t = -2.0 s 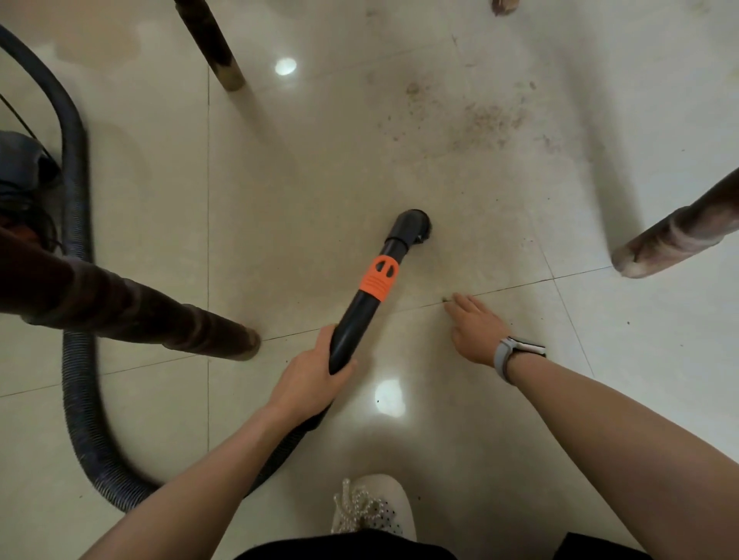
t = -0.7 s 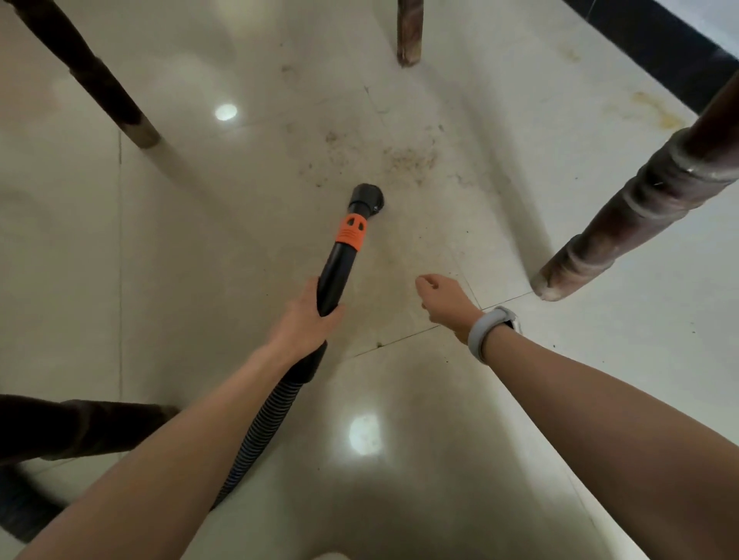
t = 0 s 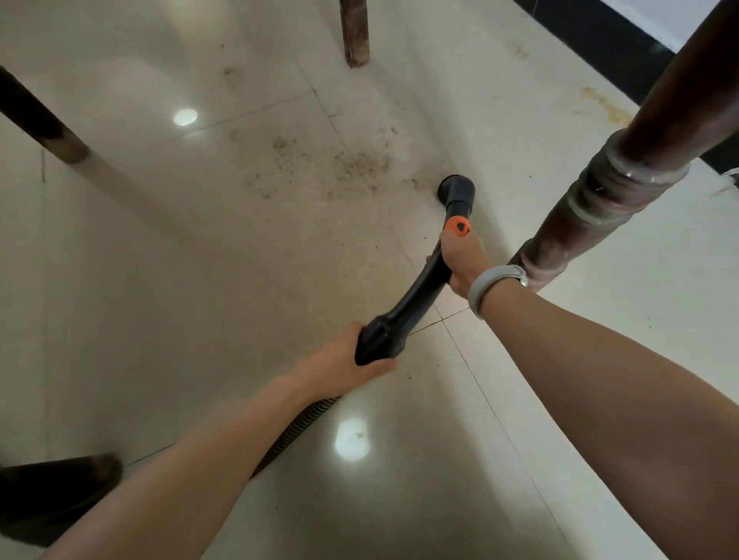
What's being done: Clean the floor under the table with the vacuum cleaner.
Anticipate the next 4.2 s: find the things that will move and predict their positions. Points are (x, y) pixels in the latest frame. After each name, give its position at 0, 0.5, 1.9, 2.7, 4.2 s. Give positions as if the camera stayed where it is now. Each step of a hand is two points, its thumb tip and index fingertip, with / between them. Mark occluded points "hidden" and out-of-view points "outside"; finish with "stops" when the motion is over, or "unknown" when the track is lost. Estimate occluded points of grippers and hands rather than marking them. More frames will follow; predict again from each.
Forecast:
black vacuum hose with orange-trimmed handle and brush nozzle: (434, 272) (391, 260) (336, 227) (394, 212) (304, 236)
left hand: (393, 361)/(374, 336) (365, 355)/(344, 337) (330, 309)/(311, 308) (368, 296)/(352, 283) (304, 328)/(289, 323)
right hand: (440, 236)/(438, 237) (381, 246)/(415, 228) (324, 216)/(339, 217) (378, 206)/(395, 207) (285, 230)/(308, 227)

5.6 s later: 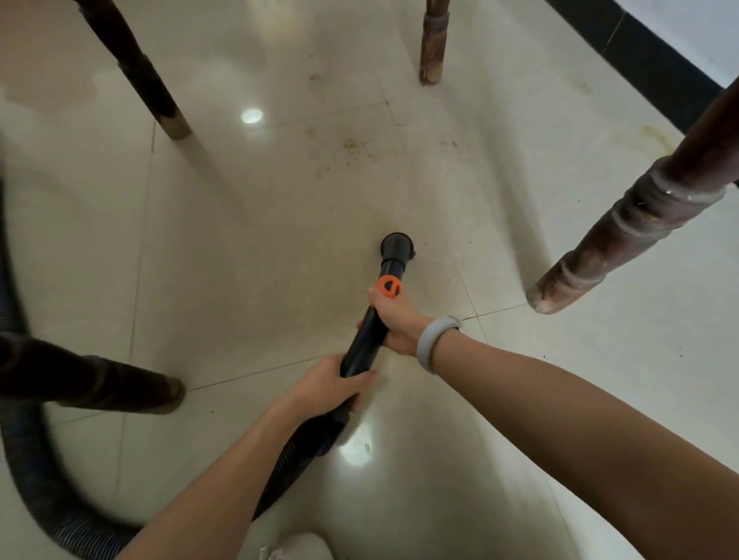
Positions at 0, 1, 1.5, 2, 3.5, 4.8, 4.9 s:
black vacuum hose with orange-trimmed handle and brush nozzle: (376, 321) (342, 308) (390, 339) (375, 355) hidden hidden hidden
left hand: (376, 371)/(365, 376) (342, 334)/(334, 340) (387, 371)/(371, 372) (355, 388)/(326, 398) unknown
right hand: (367, 291)/(370, 298) (385, 363)/(371, 333) (421, 278)/(412, 289) (401, 309)/(403, 316) unknown

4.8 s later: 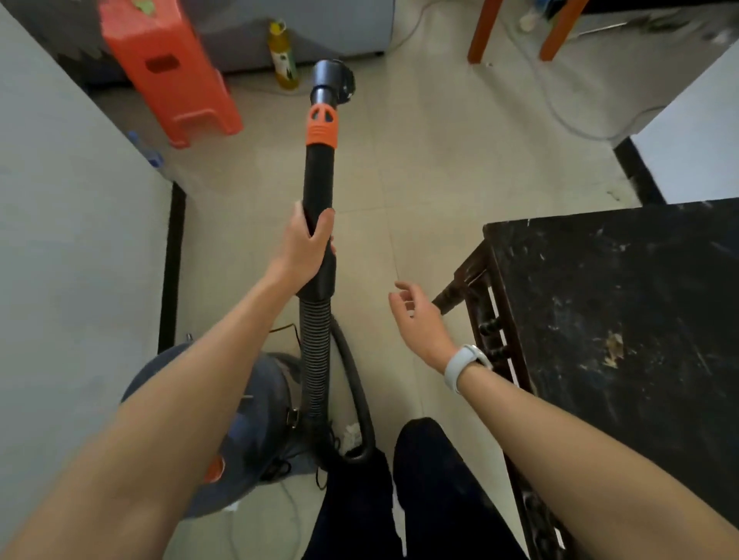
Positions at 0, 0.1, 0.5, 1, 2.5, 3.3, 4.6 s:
black vacuum hose with orange-trimmed handle and brush nozzle: (319, 179) (331, 158) (393, 72) (511, 21) (579, 176) (561, 191) (602, 144)
left hand: (330, 213)/(326, 212) (335, 190)/(329, 186) (388, 96)/(380, 100) (497, 38)/(489, 37) (580, 159)/(582, 163) (550, 178)/(556, 179) (586, 134)/(594, 136)
right hand: (389, 293)/(390, 282) (407, 249)/(407, 242) (451, 140)/(444, 143) (540, 69)/(533, 66) (582, 188)/(574, 190) (533, 195)/(526, 203) (573, 132)/(565, 145)

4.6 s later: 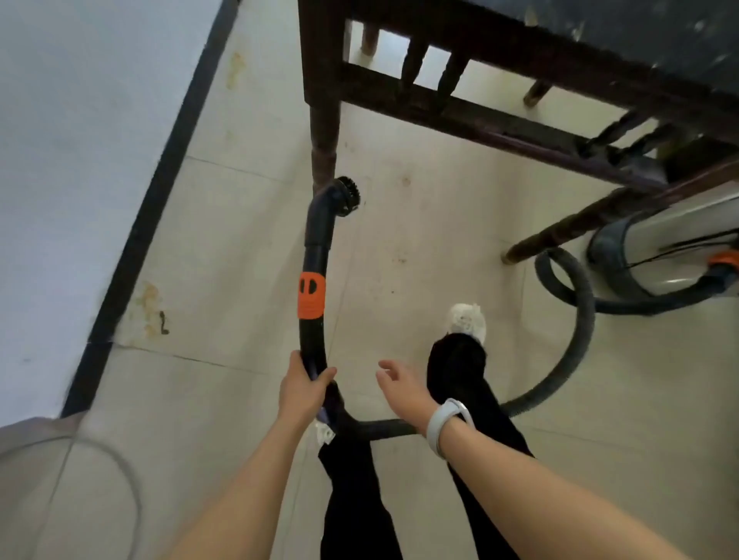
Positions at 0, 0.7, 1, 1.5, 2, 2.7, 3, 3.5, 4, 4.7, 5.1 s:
black vacuum hose with orange-trimmed handle and brush nozzle: (312, 337) (253, 302) (265, 321) (519, 465) outside (699, 408) (587, 343) (481, 253) (393, 243) (405, 220) (420, 252)
left hand: (333, 368)/(315, 360) (293, 309)/(292, 318) (298, 315)/(302, 326) (422, 346)/(412, 341) (565, 433)/(651, 401) (591, 477)/(581, 462) (553, 498)/(536, 481) (449, 299)/(435, 319) (423, 258)/(422, 266) (421, 242)/(412, 237) (422, 285)/(418, 275)
right hand: (379, 371)/(378, 361) (420, 383)/(412, 402) (461, 374)/(447, 381) (549, 362)/(613, 350) (595, 520)/(604, 450) (685, 429)/(642, 417) (590, 345)/(562, 356) (519, 353)/(520, 323) (497, 328)/(505, 305) (440, 234)/(439, 234) (406, 232)/(417, 229)

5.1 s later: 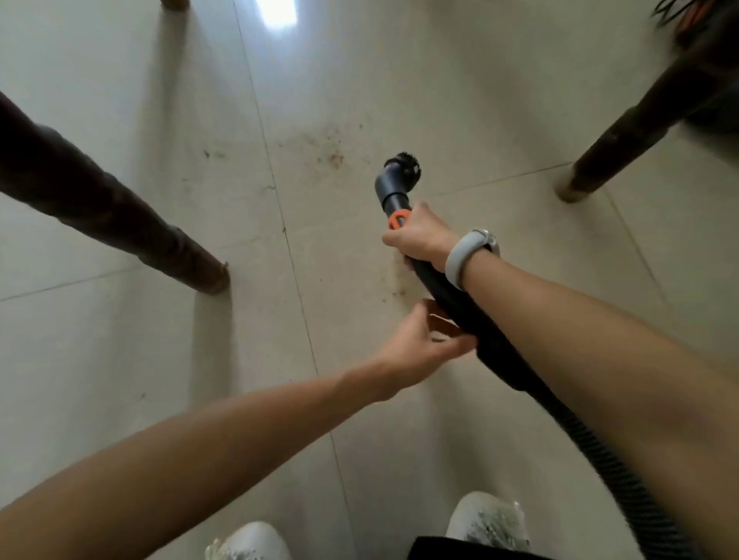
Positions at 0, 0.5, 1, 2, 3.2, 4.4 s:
black vacuum hose with orange-trimmed handle and brush nozzle: (427, 266) (566, 339) (580, 333) (561, 392) (585, 458) (544, 383)
left hand: (475, 339)/(451, 315) (329, 352)/(327, 302) (335, 360)/(330, 302) (321, 387)/(309, 330) (319, 387)/(310, 329) (321, 394)/(292, 331)
right hand: (379, 241)/(396, 225) (493, 311)/(493, 307) (547, 323)/(561, 305) (524, 383)/(532, 369) (544, 444)/(545, 424) (514, 373)/(521, 354)

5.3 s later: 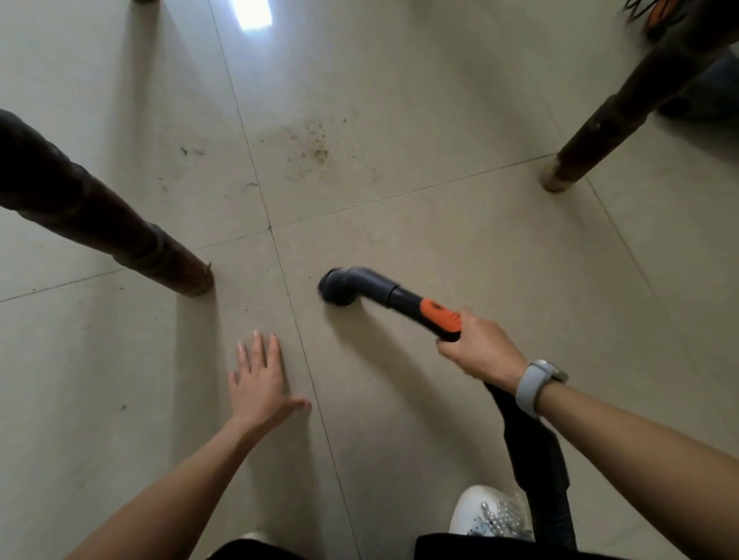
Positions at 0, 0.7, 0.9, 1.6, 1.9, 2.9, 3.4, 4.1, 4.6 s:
black vacuum hose with orange-trimmed handle and brush nozzle: (473, 342) (489, 301) (493, 288) (353, 362) (391, 296) (428, 234) (386, 241) (387, 200) (359, 196)
left hand: (312, 395)/(268, 329) (311, 392)/(268, 327) (305, 394)/(268, 327) (240, 407)/(186, 370) (238, 411)/(190, 371) (295, 358)/(261, 299) (296, 358)/(261, 297) stops
right hand: (439, 340)/(449, 325) (475, 317)/(489, 319) (472, 304)/(487, 305) (348, 379)/(358, 360) (379, 315)/(392, 306) (418, 252)/(428, 246) (381, 259)/(388, 250) (379, 219)/(386, 214) (350, 217)/(357, 216)

